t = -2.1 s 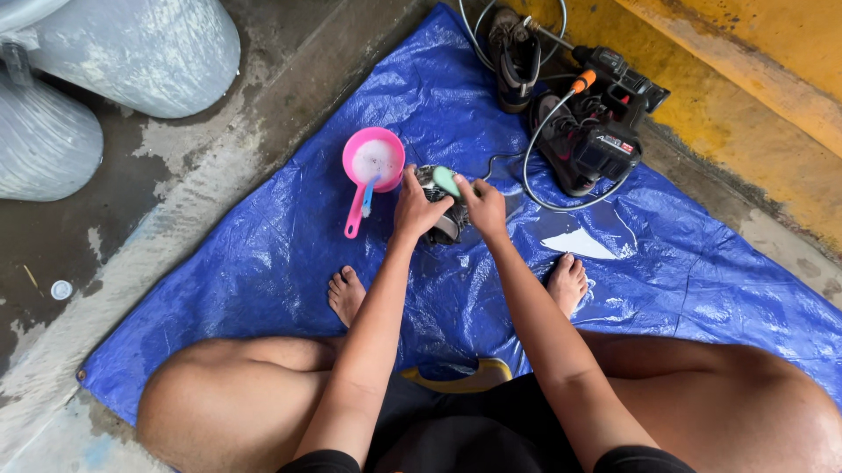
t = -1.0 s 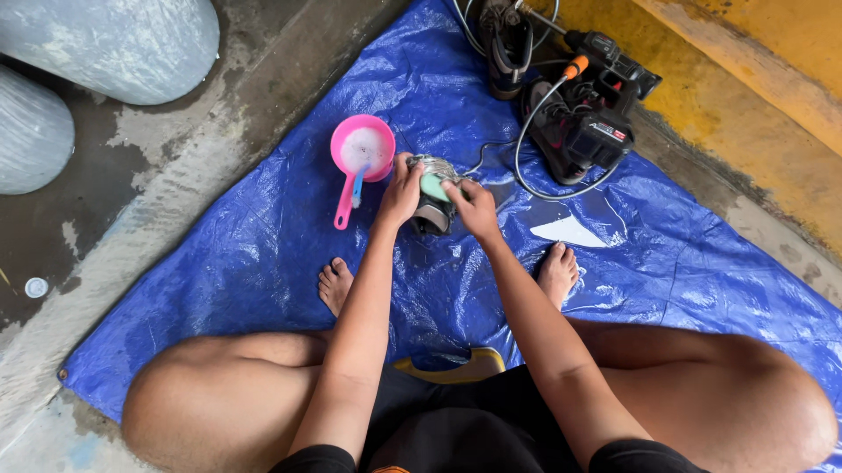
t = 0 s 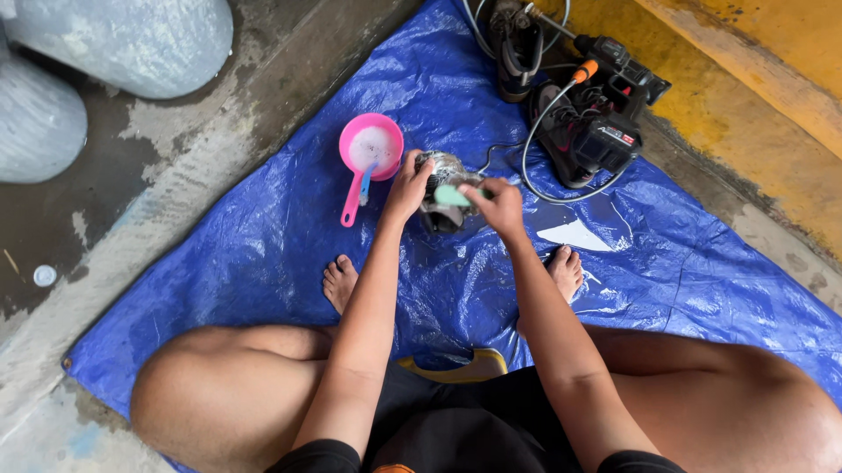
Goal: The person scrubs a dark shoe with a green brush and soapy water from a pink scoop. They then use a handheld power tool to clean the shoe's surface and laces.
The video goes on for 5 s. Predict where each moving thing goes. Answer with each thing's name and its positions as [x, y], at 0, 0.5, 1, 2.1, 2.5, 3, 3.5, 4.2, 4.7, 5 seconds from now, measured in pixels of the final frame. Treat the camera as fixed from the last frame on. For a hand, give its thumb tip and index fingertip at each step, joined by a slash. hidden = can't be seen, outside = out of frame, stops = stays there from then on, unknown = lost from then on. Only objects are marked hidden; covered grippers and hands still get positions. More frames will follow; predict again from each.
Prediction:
dark soapy shoe: [443, 192] [445, 191] [445, 192] [440, 200] [439, 203] [436, 207] [441, 208] [466, 205] [468, 210] [459, 211]
green scrub brush: [455, 196] [458, 198] [447, 197] [473, 181] [469, 187] [466, 194] [464, 194] [483, 175] [492, 195] [475, 194]
left hand: [431, 158]/[427, 153] [430, 159]/[425, 152] [436, 161]/[432, 156] [435, 172]/[420, 162] [441, 181]/[419, 162] [442, 188]/[412, 163] [447, 200]/[431, 161] [473, 220]/[461, 155] [464, 219]/[472, 176] [455, 226]/[455, 186]
right hand: [460, 188]/[473, 197] [459, 190]/[473, 200] [450, 187]/[465, 199] [474, 183]/[477, 204] [476, 191]/[483, 207] [473, 199]/[481, 216] [468, 197]/[478, 209] [487, 164]/[513, 171] [493, 189]/[502, 216] [473, 185]/[481, 211]

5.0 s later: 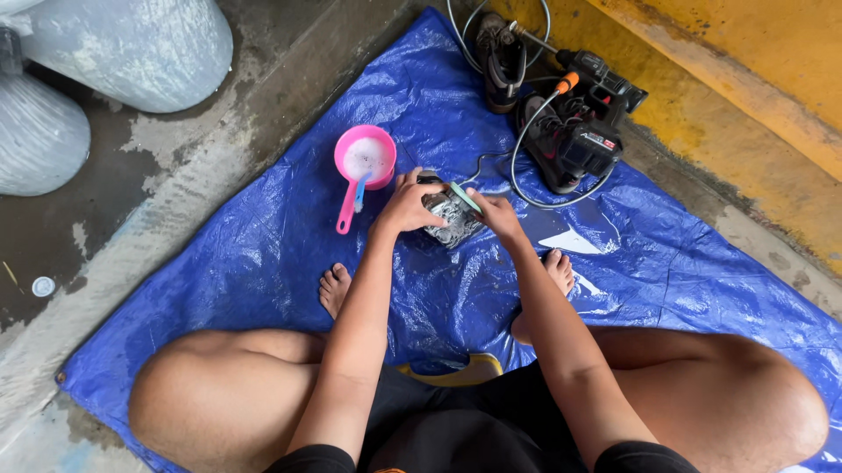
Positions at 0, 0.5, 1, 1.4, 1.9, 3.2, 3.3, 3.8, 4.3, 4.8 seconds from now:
dark soapy shoe: [450, 214] [429, 197] stops
green scrub brush: [466, 198] [456, 202] [455, 204] [448, 207] [452, 207] [436, 192] [450, 196] [455, 199] [462, 198] [441, 189]
left hand: [447, 228]/[446, 191] [418, 223]/[434, 162] [420, 223]/[429, 158] [422, 221]/[432, 172] [417, 219]/[427, 180] [425, 215]/[432, 176] [424, 215]/[430, 174] [425, 216]/[418, 160] [418, 217]/[414, 157] [417, 222]/[411, 154]
right hand: [463, 190]/[472, 215] [459, 195]/[473, 218] [460, 198]/[473, 220] [451, 198]/[462, 220] [457, 204]/[472, 224] [439, 187]/[450, 202] [455, 195]/[465, 211] [460, 200]/[469, 219] [464, 200]/[470, 222] [448, 191]/[458, 211]

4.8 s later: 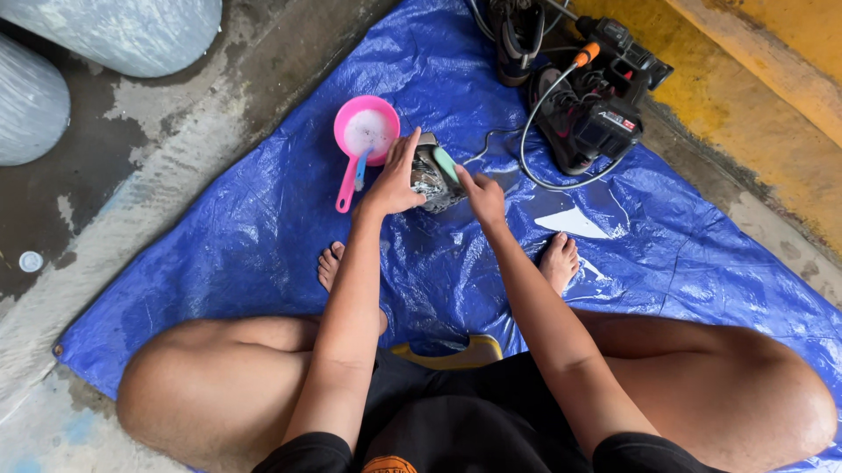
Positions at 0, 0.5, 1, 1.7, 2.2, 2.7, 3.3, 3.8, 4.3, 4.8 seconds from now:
green scrub brush: [447, 167] [458, 180] [456, 166] [444, 167] [423, 175] [436, 176] [418, 178] [431, 184] [447, 182] [441, 190]
left hand: [422, 202]/[418, 129] [426, 196]/[422, 145] [439, 183]/[421, 143] [432, 209]/[421, 158] [430, 200]/[419, 151] [430, 200]/[420, 152] [431, 202]/[419, 154] [422, 207]/[405, 167] [426, 216]/[413, 171] [422, 211]/[412, 169]
right hand: [455, 169]/[464, 190] [465, 184]/[472, 204] [461, 172]/[461, 196] [443, 185]/[448, 161] [432, 197]/[431, 174] [448, 195]/[443, 176] [428, 200]/[422, 180] [442, 200]/[437, 185] [453, 198]/[450, 183] [445, 205]/[442, 188]

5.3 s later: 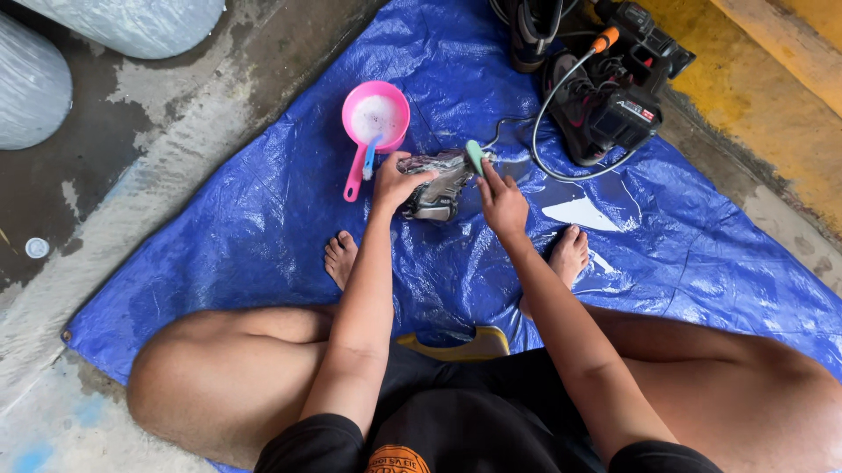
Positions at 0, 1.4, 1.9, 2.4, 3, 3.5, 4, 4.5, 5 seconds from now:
dark soapy shoe: [435, 181] [438, 151] [441, 136] [449, 116] [464, 138] [461, 151] [478, 142] stops
green scrub brush: [476, 159] [471, 153] [483, 157] [490, 146] [495, 148] stops
left hand: [436, 174]/[411, 155] [442, 155]/[414, 120] [435, 163]/[424, 109] [443, 134]/[427, 87] [425, 145]/[417, 162] [450, 160]/[440, 147] [544, 133]/[547, 113] [620, 97]/[589, 99] [584, 124]/[580, 116]
right hand: [478, 181]/[482, 161] [475, 168]/[472, 161] [484, 165]/[482, 165] [493, 164]/[499, 158] [473, 142]/[480, 129] [456, 154]/[454, 140] [556, 98]/[569, 78] [617, 85]/[643, 82] [630, 78]/[647, 69]

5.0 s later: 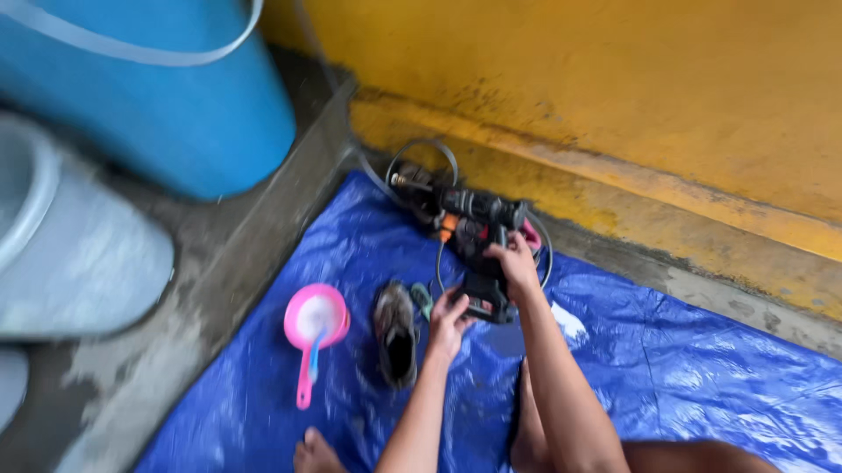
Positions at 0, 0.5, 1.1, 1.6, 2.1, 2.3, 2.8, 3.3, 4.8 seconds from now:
dark soapy shoe: [395, 332] [395, 332] [378, 355] [373, 355] [376, 353] [377, 351] [373, 362] [374, 365] [354, 326]
black cordless pressure washer gun: [489, 239] [451, 293] [484, 337] [521, 352] [516, 332] [520, 329] [504, 321] [487, 330] [464, 351]
left hand: [466, 295]/[462, 287] [426, 343]/[421, 326] [413, 371]/[404, 348] [413, 362]/[399, 339] [417, 366]/[406, 345] [418, 365]/[407, 345] [375, 389]/[364, 358] [374, 350]/[372, 351] [350, 312]/[361, 296]
right hand: [483, 251]/[495, 239] [436, 305]/[445, 309] [463, 346]/[447, 321] [490, 365]/[481, 342] [485, 350]/[486, 321] [497, 346]/[493, 322] [479, 338]/[478, 313] [456, 352]/[456, 326] [463, 364]/[443, 341]

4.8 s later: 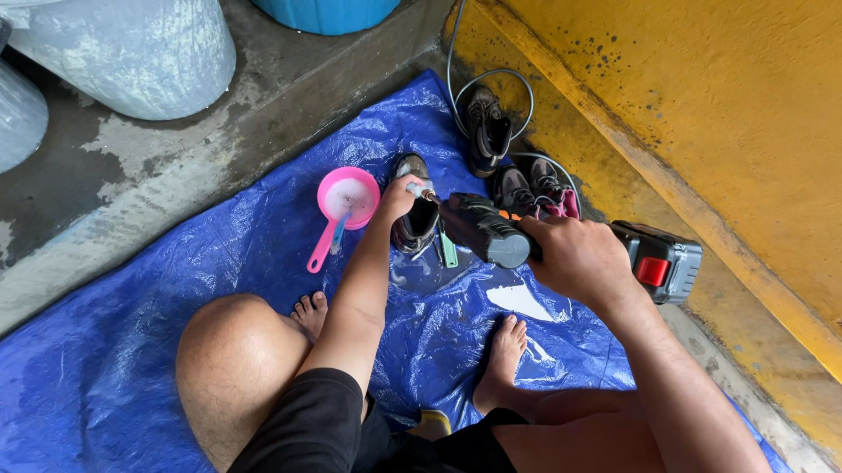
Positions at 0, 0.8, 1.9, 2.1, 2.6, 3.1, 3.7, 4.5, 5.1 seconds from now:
black cordless pressure washer gun: [553, 247] [556, 243] [554, 251] [561, 248] [568, 242] [561, 249] [561, 249] [563, 245] [586, 258]
left hand: [411, 193]/[426, 184] [410, 192]/[424, 180] [413, 204]/[424, 196] [411, 194]/[428, 190] [408, 196]/[429, 182] [420, 200]/[429, 193] [407, 199]/[428, 189] [408, 190]/[416, 174] [425, 244]/[433, 190]
right hand: [537, 260]/[526, 237] [532, 252]/[523, 223] [537, 262]/[527, 232] [542, 261]/[533, 231] [546, 253]/[542, 218] [541, 263]/[530, 231] [542, 261]/[528, 231] [539, 258]/[534, 222] [557, 266]/[553, 233]

